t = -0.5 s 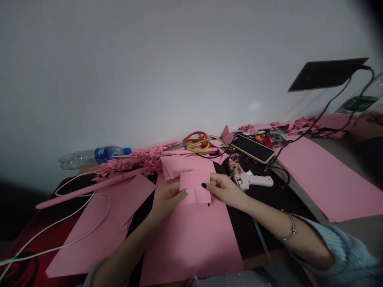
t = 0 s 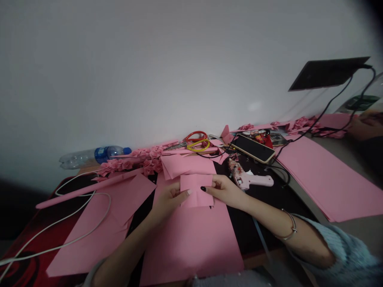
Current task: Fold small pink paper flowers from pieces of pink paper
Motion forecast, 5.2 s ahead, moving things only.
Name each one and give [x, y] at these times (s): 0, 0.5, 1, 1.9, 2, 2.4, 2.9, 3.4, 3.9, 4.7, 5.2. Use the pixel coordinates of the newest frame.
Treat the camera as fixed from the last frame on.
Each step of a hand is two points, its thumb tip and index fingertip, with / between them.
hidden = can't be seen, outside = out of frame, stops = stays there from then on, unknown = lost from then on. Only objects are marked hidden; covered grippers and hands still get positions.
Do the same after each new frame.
small square of pink paper: [197, 191] [197, 192] [198, 192] [198, 195] [198, 194] [197, 195] [198, 196] [196, 193] [197, 194] [198, 197] [199, 201]
left hand: [194, 190]/[199, 189] [195, 191]/[200, 191] [193, 190]/[194, 192] [198, 198]/[196, 186] [197, 196]/[197, 186] [196, 197]/[199, 191] [196, 193]/[200, 190] [194, 190]/[197, 183] [195, 193]/[197, 185] [194, 201]/[200, 188] [197, 208]/[207, 188]
right hand: [200, 189]/[203, 192] [200, 190]/[202, 192] [203, 186]/[199, 186] [201, 196]/[197, 188] [201, 196]/[197, 187] [201, 197]/[196, 188] [202, 198]/[197, 187] [203, 192]/[199, 183] [203, 193]/[199, 184] [203, 198]/[201, 194] [199, 196]/[214, 199]

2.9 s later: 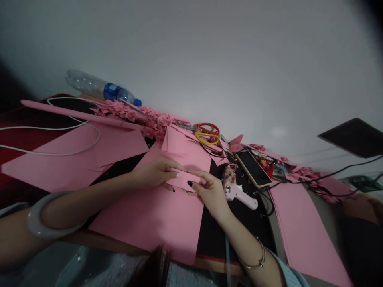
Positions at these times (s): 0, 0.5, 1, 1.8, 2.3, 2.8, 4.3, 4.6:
left hand: [184, 177]/[189, 177] [185, 174]/[190, 169] [184, 176]/[189, 171] [178, 183]/[190, 175] [178, 190]/[196, 179] [180, 183]/[188, 174] [181, 162]/[177, 154] [181, 188]/[191, 171]
right hand: [187, 184]/[187, 172] [192, 179]/[192, 169] [191, 181]/[191, 171] [188, 184]/[188, 180] [186, 181]/[198, 192] [196, 174]/[206, 187] [194, 177]/[197, 185] [196, 176]/[198, 186]

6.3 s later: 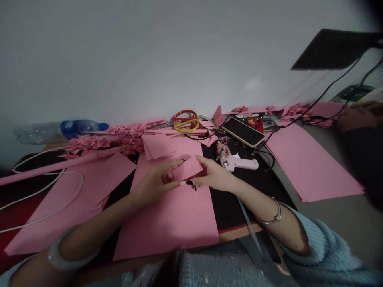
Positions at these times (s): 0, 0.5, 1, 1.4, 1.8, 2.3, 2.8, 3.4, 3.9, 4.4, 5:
small square of pink paper: [187, 169] [186, 173] [185, 171] [185, 171] [184, 171] [183, 170] [183, 164] [183, 170] [183, 172] [180, 157] [182, 168]
left hand: [182, 180]/[185, 162] [175, 172]/[181, 174] [175, 172]/[171, 187] [175, 171]/[171, 186] [174, 171]/[172, 185] [175, 170]/[174, 180] [176, 174]/[180, 175] [176, 173]/[178, 174] [164, 169]/[172, 169] [165, 163]/[169, 165] [173, 174]/[164, 185]
right hand: [189, 183]/[184, 168] [190, 177]/[189, 173] [191, 177]/[192, 174] [191, 177]/[191, 174] [190, 177]/[191, 174] [188, 176]/[188, 172] [191, 167]/[198, 169] [191, 166]/[192, 166] [200, 166]/[191, 165] [195, 161]/[192, 163] [193, 170]/[186, 152]

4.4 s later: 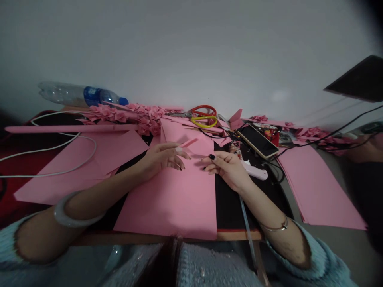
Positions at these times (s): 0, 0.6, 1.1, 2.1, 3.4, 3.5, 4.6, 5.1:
small square of pink paper: [196, 149] [195, 160] [194, 162] [197, 168] [195, 143] [195, 144] [193, 158] [198, 158]
left hand: [182, 151]/[184, 154] [184, 164]/[174, 172] [187, 166]/[187, 162] [186, 164]/[192, 158] [185, 149]/[182, 154] [185, 149]/[182, 154] [185, 155]/[178, 173] [191, 155]/[181, 174]
right hand: [211, 157]/[206, 158] [207, 165]/[202, 146] [198, 167]/[199, 169] [210, 167]/[204, 160] [224, 148]/[215, 149] [219, 151]/[213, 147] [201, 168]/[206, 180] [201, 162]/[206, 169]

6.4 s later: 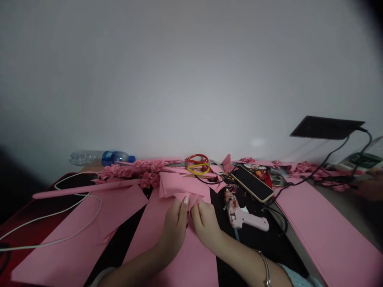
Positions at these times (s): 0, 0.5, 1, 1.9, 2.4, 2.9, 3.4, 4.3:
small square of pink paper: [189, 200] [190, 200] [189, 199] [186, 197] [185, 198] [193, 211] [192, 204] [194, 206]
right hand: [192, 202]/[194, 218] [193, 206]/[187, 214] [190, 206]/[191, 218] [191, 201]/[195, 202] [191, 199]/[196, 206] [188, 206]/[201, 216] [193, 200]/[197, 211] [189, 208]/[189, 214]

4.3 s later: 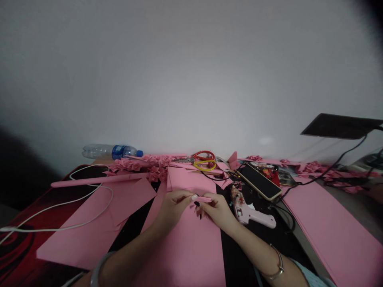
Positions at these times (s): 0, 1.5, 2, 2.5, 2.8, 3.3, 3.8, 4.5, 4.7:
small square of pink paper: [202, 200] [200, 209] [200, 216] [202, 212] [198, 202] [197, 192] [195, 198] [197, 205] [197, 204]
left hand: [194, 196]/[194, 205] [196, 215]/[189, 218] [202, 218]/[200, 226] [205, 207]/[197, 218] [202, 196]/[196, 210] [195, 192]/[190, 200] [196, 195]/[193, 205] [199, 208]/[195, 199] [199, 209]/[196, 199]
right hand: [196, 202]/[196, 208] [197, 207]/[206, 217] [196, 205]/[206, 217] [198, 197]/[209, 209] [198, 195]/[208, 209] [206, 188]/[210, 201] [195, 204]/[196, 193] [196, 201]/[203, 207] [195, 203]/[204, 205]

